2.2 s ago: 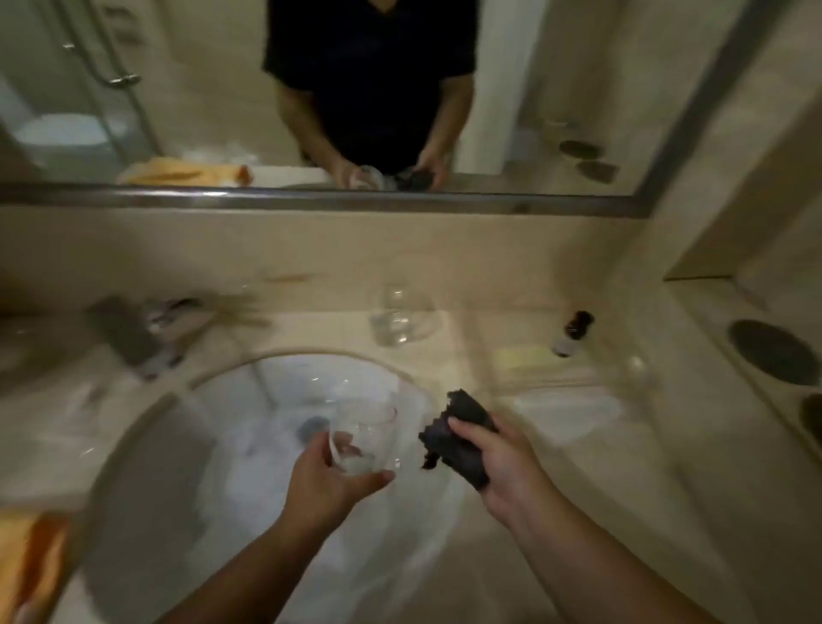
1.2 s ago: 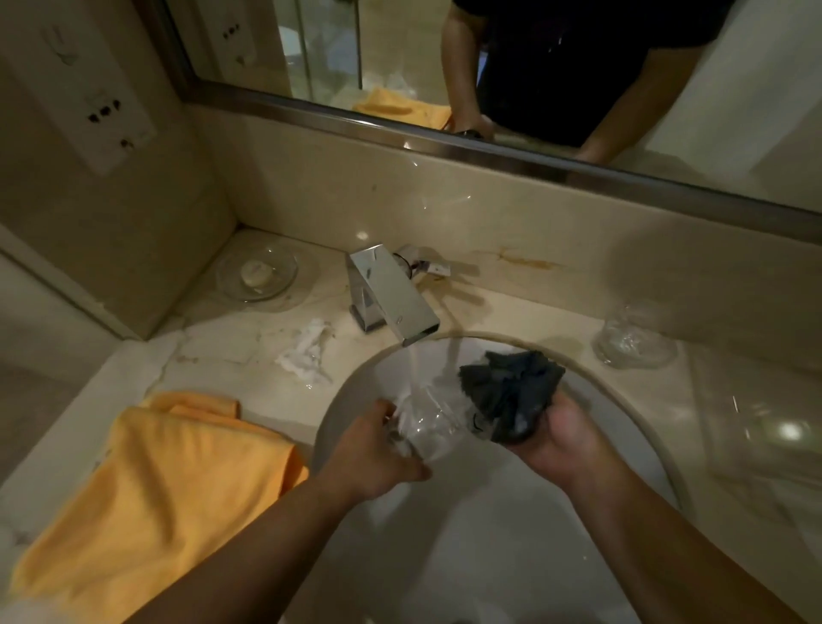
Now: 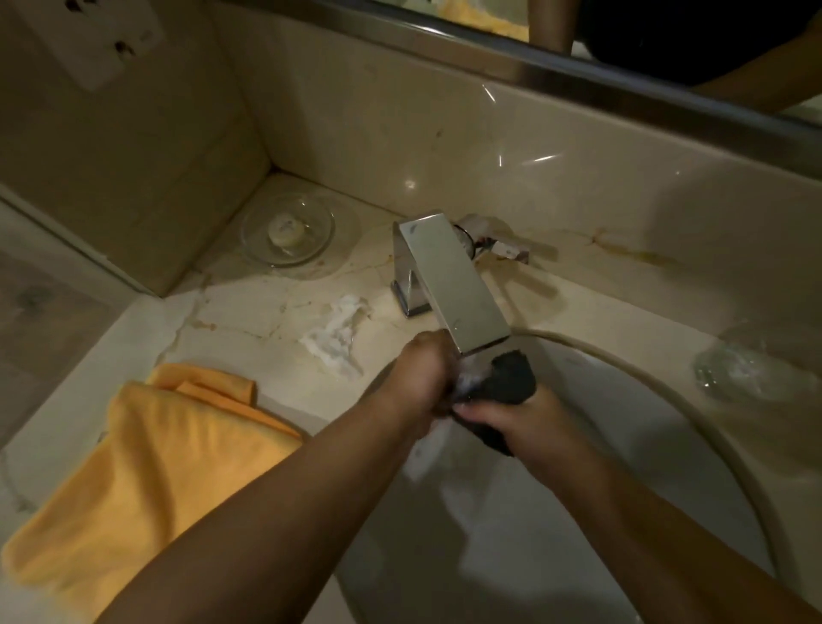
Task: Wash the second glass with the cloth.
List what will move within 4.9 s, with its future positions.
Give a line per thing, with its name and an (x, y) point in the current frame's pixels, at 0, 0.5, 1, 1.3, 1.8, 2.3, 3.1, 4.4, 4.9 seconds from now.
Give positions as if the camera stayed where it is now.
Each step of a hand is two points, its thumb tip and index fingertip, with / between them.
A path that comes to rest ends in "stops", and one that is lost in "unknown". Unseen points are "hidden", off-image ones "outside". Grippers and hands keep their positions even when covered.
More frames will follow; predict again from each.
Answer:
clear drinking glass: (465, 377) (465, 379) (469, 382) (458, 386) (456, 381) (453, 387) (457, 380) (475, 390) (477, 393)
dark gray cloth: (500, 392) (506, 396) (500, 408) (482, 403) (483, 400) (477, 401) (483, 401) (503, 391) (515, 401)
left hand: (453, 344)/(472, 352) (458, 352)/(471, 371) (452, 355)/(465, 376) (442, 345)/(455, 366) (435, 359)/(454, 386) (434, 361)/(461, 383) (438, 364)/(460, 389) (452, 396)/(484, 421) (425, 358)/(453, 373)
right hand: (454, 403)/(460, 390) (456, 406)/(465, 393) (455, 420)/(459, 400) (444, 430)/(450, 403) (445, 428)/(443, 402) (445, 432)/(445, 406) (453, 429)/(450, 407) (445, 425)/(494, 360) (498, 356)/(500, 369)

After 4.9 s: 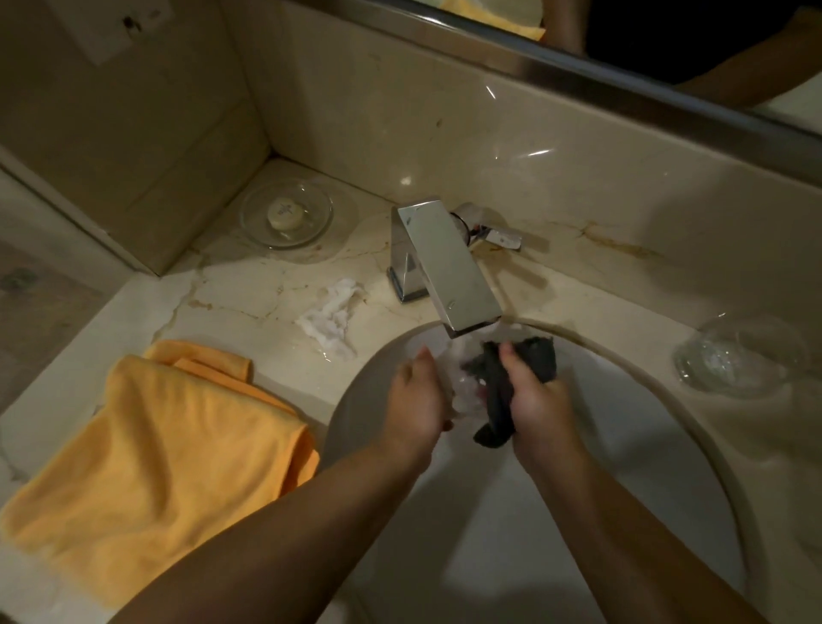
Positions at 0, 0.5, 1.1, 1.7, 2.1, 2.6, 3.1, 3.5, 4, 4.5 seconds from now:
clear drinking glass: (467, 376) (470, 370) (458, 379) (454, 372) (468, 373) (455, 364) (460, 366) (463, 379) (464, 375) (455, 374)
dark gray cloth: (503, 383) (511, 375) (494, 369) (481, 386) (504, 375) (494, 371) (485, 394) (499, 388) (523, 373) (507, 384)
left hand: (419, 341)/(446, 357) (477, 371)/(452, 350) (494, 405)/(432, 311) (425, 346)/(432, 357) (482, 381)/(461, 347) (456, 367)/(449, 370) (430, 343)/(443, 365) (449, 351)/(457, 365) (428, 348)/(450, 364) (423, 342)/(452, 366)
right hand: (489, 340)/(491, 353) (498, 338)/(480, 350) (464, 330)/(458, 345) (440, 388)/(446, 364) (487, 326)/(472, 349) (452, 346)/(458, 355) (443, 394)/(450, 372) (500, 335)/(477, 354) (497, 356)/(511, 331) (485, 378)/(469, 353)

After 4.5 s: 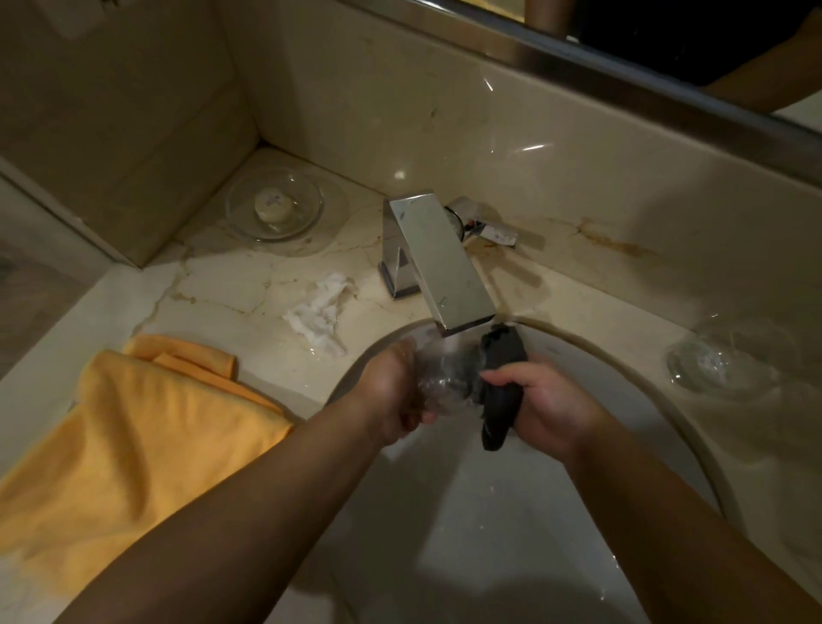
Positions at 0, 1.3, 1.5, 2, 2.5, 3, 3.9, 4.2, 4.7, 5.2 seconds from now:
clear drinking glass: (447, 373) (458, 381) (464, 381) (451, 376) (452, 373) (452, 371) (464, 370) (441, 363) (443, 374) (464, 375)
dark gray cloth: (500, 383) (482, 391) (477, 390) (478, 385) (465, 387) (463, 390) (480, 403) (519, 367) (516, 371) (468, 428)
left hand: (415, 340)/(444, 364) (435, 339)/(454, 364) (432, 336)/(445, 355) (433, 342)/(453, 363) (438, 345)/(452, 370) (444, 334)/(461, 366) (437, 347)/(449, 356) (415, 339)/(432, 361) (417, 353)/(439, 364) (448, 336)/(451, 349)
right hand: (478, 377)/(461, 352) (472, 348)/(466, 357) (465, 340)/(450, 354) (446, 363)/(445, 362) (441, 397)/(444, 383) (438, 405)/(438, 396) (463, 409)/(449, 400) (500, 355)/(506, 341) (507, 357)/(496, 326) (434, 406)/(431, 399)

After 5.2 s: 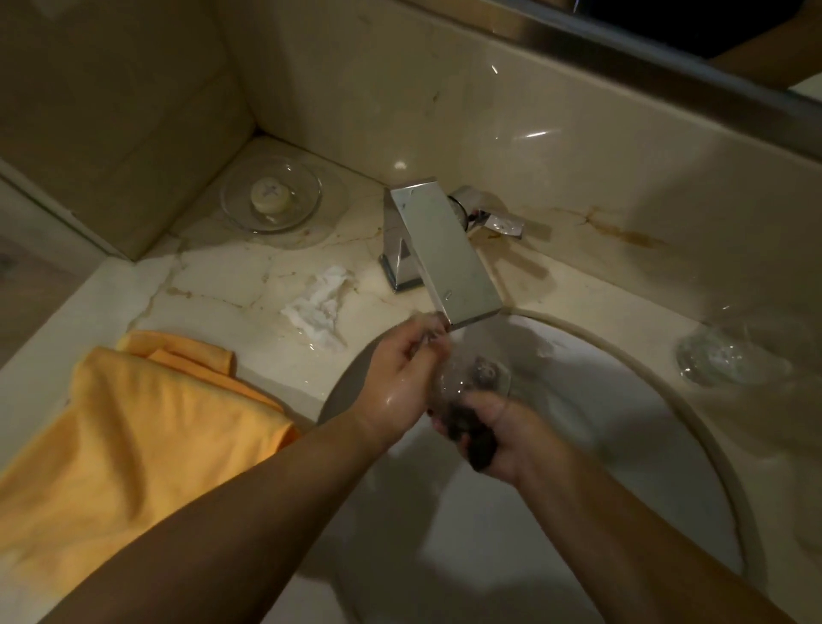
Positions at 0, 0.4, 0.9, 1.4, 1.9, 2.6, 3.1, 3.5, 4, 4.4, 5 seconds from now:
clear drinking glass: (469, 371) (482, 382) (476, 393) (445, 392) (464, 391) (437, 355) (467, 356) (452, 375) (445, 374) (452, 365) (448, 368)
dark gray cloth: (473, 425) (493, 415) (491, 425) (546, 403) (490, 388) (488, 379) (490, 394) (467, 429) (459, 430) (586, 427) (571, 508)
left hand: (453, 331)/(455, 344) (455, 329)/(467, 349) (479, 355)/(451, 339) (469, 417)/(467, 387) (467, 421)/(468, 342) (476, 375)/(443, 336) (442, 329)/(463, 357) (433, 339)/(449, 355) (422, 341)/(456, 360) (439, 352)/(475, 358) (437, 351)/(470, 365)
right hand: (438, 402)/(434, 396) (450, 387)/(444, 370) (453, 385)/(451, 381) (527, 383)/(544, 346) (438, 330)/(436, 354) (463, 315)/(446, 342) (439, 388)/(458, 378) (459, 425)/(432, 409) (458, 422)/(424, 392) (542, 411)/(581, 380) (550, 468)/(552, 455)

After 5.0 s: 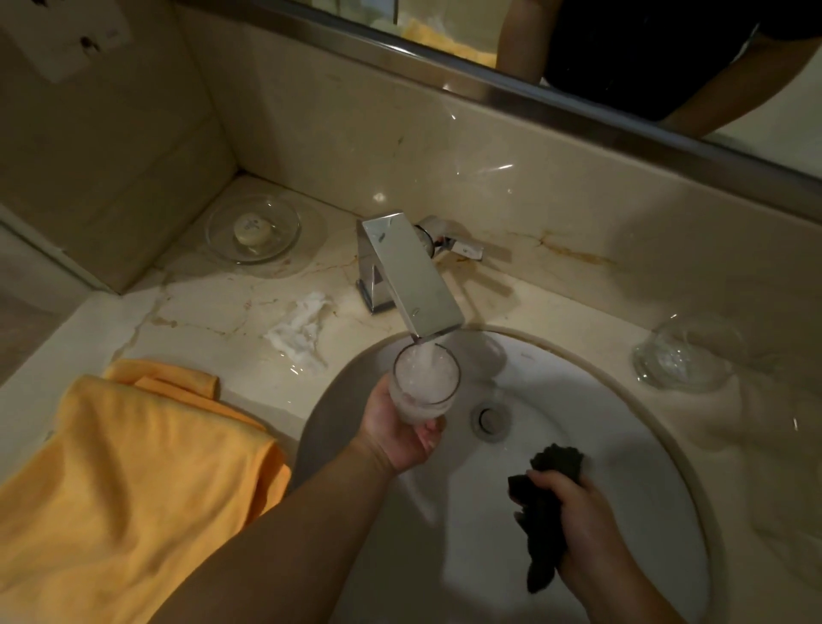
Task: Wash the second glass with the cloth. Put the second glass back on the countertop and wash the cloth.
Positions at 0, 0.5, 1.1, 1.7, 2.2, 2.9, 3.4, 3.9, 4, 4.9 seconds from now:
clear drinking glass: (424, 382) (430, 438) (589, 452) (634, 322) (623, 319) stops
dark gray cloth: (545, 509) (517, 518) (612, 518) (647, 409) (614, 470) (424, 421) (424, 394) (428, 423) (418, 429) (502, 484)
left hand: (413, 367)/(444, 378) (439, 395)/(431, 410) (600, 482)/(559, 391) (646, 359)/(636, 305) (639, 360)/(594, 285) (412, 394)/(438, 411) (400, 388)/(425, 384) (420, 423)/(427, 382) (415, 435)/(421, 391) unknown
right hand: (523, 472)/(525, 460) (514, 484)/(493, 461) (611, 484)/(586, 444) (637, 383)/(638, 354) (611, 441)/(608, 412) (452, 401)/(445, 396) (434, 381)/(431, 382) (495, 377)/(496, 351) (492, 318)/(505, 271) (480, 457)/(465, 469)

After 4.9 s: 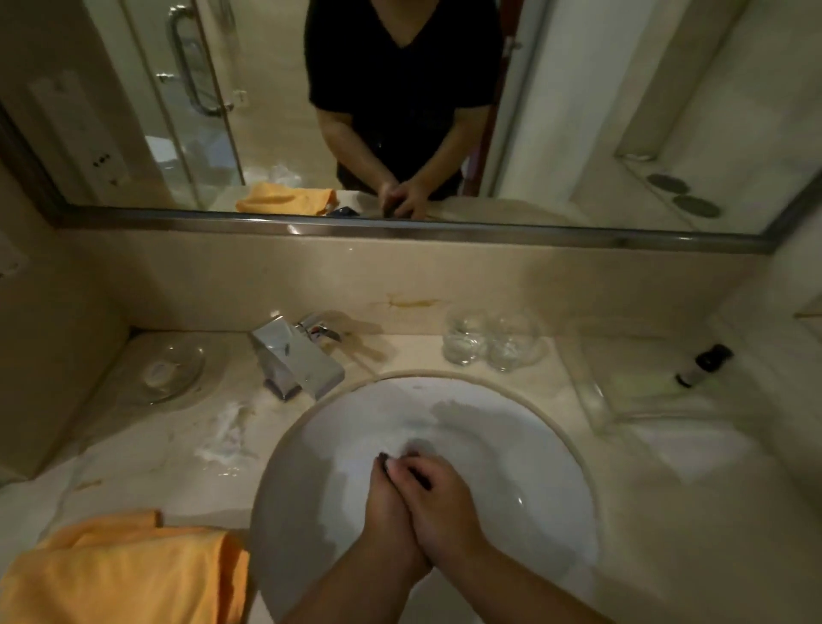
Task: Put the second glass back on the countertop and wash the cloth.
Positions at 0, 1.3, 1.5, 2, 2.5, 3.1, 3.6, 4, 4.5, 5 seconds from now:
dark gray cloth: (406, 468) (623, 517) (707, 519) (732, 505) (650, 504) (635, 510) (646, 488) (701, 474) (712, 560) (670, 512)
right hand: (384, 456)/(379, 471) (667, 502)/(662, 494) (741, 516)/(743, 494) (760, 489)/(759, 446) (682, 477)/(667, 451) (640, 444)/(666, 460) (671, 453)/(679, 432) (734, 459)/(730, 450) (765, 603)/(780, 610) (699, 519)/(708, 506)

